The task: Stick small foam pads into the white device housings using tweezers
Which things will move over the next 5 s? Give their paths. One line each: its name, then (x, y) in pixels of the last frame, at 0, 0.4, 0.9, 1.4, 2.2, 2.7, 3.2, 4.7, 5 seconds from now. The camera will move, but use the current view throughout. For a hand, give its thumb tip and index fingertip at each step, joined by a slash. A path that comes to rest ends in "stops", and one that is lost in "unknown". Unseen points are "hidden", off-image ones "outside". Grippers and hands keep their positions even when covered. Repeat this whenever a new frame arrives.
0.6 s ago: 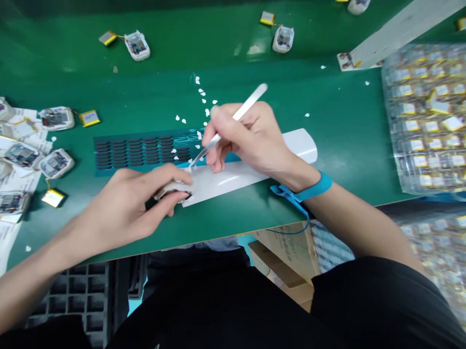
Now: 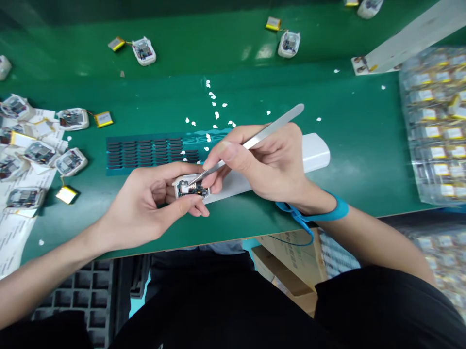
metal tweezers: (248, 144) (243, 146) (281, 107) (228, 138) (246, 127) (264, 155) (234, 202) (239, 200) (235, 187)
white device housing with yellow battery: (190, 187) (189, 188) (171, 157) (185, 165) (191, 183) (153, 135) (154, 148) (132, 103) (113, 96)
left hand: (212, 197)/(216, 187) (212, 198)/(215, 194) (183, 155)/(197, 144) (184, 164)/(196, 164) (192, 171)/(205, 172) (173, 134)/(172, 148) (178, 146)/(170, 147) (148, 107)/(130, 79) (69, 64)/(70, 53)
right hand: (217, 148)/(214, 169) (211, 149)/(211, 174) (238, 110)/(226, 131) (206, 148)/(207, 158) (222, 127)/(208, 131) (229, 146)/(212, 138) (214, 187)/(193, 190) (209, 180)/(198, 174) (208, 171)/(199, 163)

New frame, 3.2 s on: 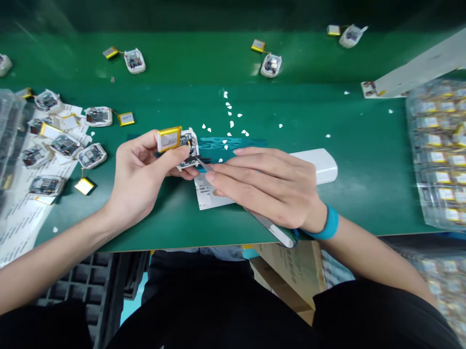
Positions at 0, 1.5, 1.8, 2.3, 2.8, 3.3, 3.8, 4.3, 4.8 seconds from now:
metal tweezers: (246, 206) (253, 204) (249, 192) (256, 182) (227, 189) (235, 205) (236, 195) (241, 201) (234, 192)
white device housing with yellow battery: (186, 148) (160, 105) (146, 98) (111, 78) (48, 43) stops
white device housing with yellow battery: (135, 61) (135, 61) (135, 61) (122, 42) (206, 166) (199, 172) (195, 174) (202, 184) (197, 180)
left hand: (197, 148)/(191, 148) (170, 110)/(157, 83) (98, 64)/(100, 54) (136, 53)/(115, 51) (216, 164)/(217, 152) (203, 169)/(217, 157) (208, 165)/(208, 164) (222, 176)/(217, 178) (217, 170)/(203, 172)
right hand: (226, 190)/(207, 191) (224, 183)/(216, 176) (223, 174)/(217, 166) (236, 169)/(219, 150) (223, 170)/(215, 170) (224, 174)/(215, 170) (231, 166)/(213, 166) (232, 168)/(220, 166) (236, 167)/(213, 168)

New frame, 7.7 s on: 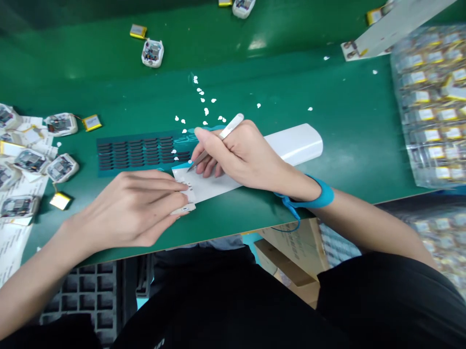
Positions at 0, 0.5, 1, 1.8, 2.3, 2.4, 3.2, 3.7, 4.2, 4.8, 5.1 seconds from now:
metal tweezers: (216, 141) (213, 147) (236, 109) (228, 133) (226, 133) (225, 134) (223, 146) (215, 158) (238, 141) (216, 191) (214, 163)
white device housing with yellow battery: (183, 207) (179, 202) (175, 197) (180, 178) (181, 179) (181, 179) (163, 154) (176, 163) (155, 152) (123, 134) (118, 121)
right hand: (195, 133)/(197, 168) (188, 145)/(198, 175) (206, 102)/(208, 138) (195, 132)/(200, 161) (195, 126)/(200, 161) (196, 124)/(199, 160) (197, 150)/(199, 152) (196, 155)/(192, 157) (209, 140)/(187, 131) (200, 186)/(177, 183) (193, 174)/(188, 168)

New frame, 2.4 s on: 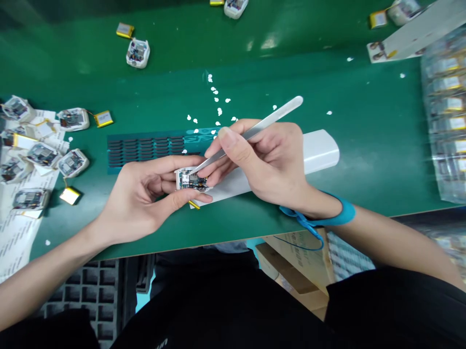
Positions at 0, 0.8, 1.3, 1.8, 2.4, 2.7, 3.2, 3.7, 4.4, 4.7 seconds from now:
metal tweezers: (246, 136) (237, 147) (227, 160) (257, 144) (227, 194) (226, 165) (220, 168) (269, 171) (228, 209) (222, 214)
white device housing with yellow battery: (192, 180) (176, 156) (188, 164) (165, 152) (124, 130) (116, 117) (145, 145) (47, 85) (140, 152) (150, 156)
left hand: (210, 193)/(220, 165) (180, 152)/(191, 146) (188, 164)/(205, 162) unknown
right hand: (218, 125)/(213, 162) (209, 150)/(209, 152) (207, 156)/(202, 157) (227, 142)/(201, 130) (211, 188)/(188, 184) (204, 175)/(198, 168) (203, 174)/(193, 172) (230, 169)/(207, 160) (202, 204)/(193, 187) (195, 203)/(194, 193)

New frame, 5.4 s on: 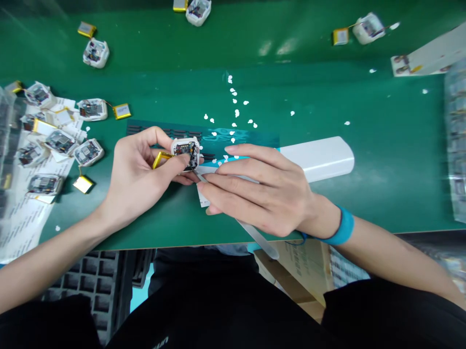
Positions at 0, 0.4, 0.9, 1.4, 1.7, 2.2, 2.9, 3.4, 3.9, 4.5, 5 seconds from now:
metal tweezers: (236, 215) (257, 208) (253, 193) (246, 193) (245, 193) (270, 161) (235, 192) (241, 182) (241, 181) (234, 184) (230, 181)
white device housing with yellow battery: (186, 154) hidden (130, 47) (95, 44) stops
white device housing with yellow battery: (95, 52) (95, 52) (95, 52) (62, 48) outside hidden (199, 173) (196, 171) (199, 180) (198, 176) (202, 171)
left hand: (198, 156)/(182, 156) (201, 147)/(199, 122) (166, 84)/(149, 61) (101, 66)/(62, 58) outside (221, 149)/(208, 155) (209, 164)/(216, 169) (217, 165)/(216, 171) (232, 178)/(217, 182) (222, 169)/(217, 177) (211, 163)/(204, 160)
right hand: (210, 204)/(208, 192) (225, 201)/(206, 186) (232, 190)/(215, 167) (223, 191)/(215, 167) (223, 191)/(215, 166) (254, 157)/(241, 158) (228, 165)/(215, 165) (234, 160)/(216, 162) (225, 167)/(216, 166) (229, 163)/(214, 157) (242, 154)/(219, 155)

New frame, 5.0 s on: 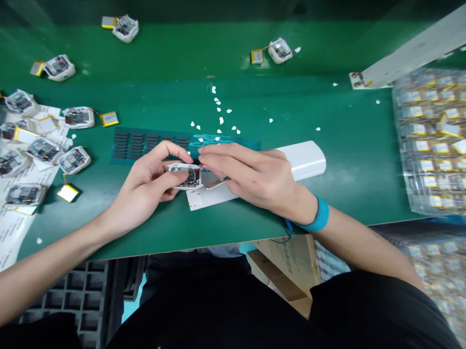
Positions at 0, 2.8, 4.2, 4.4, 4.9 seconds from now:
metal tweezers: (217, 184) (240, 131) (246, 146) (282, 126) (230, 152)
white device housing with yellow battery: (185, 176) (175, 189) (192, 176) (174, 149) (188, 171)
left hand: (199, 168)/(192, 165) (197, 199)/(189, 190) (202, 182)/(215, 164) (182, 151)/(189, 137) (191, 172)/(206, 171)
right hand: (226, 159)/(206, 161) (226, 120)/(214, 150) (216, 159)/(216, 166) (241, 132)/(229, 142) (214, 158)/(210, 164)

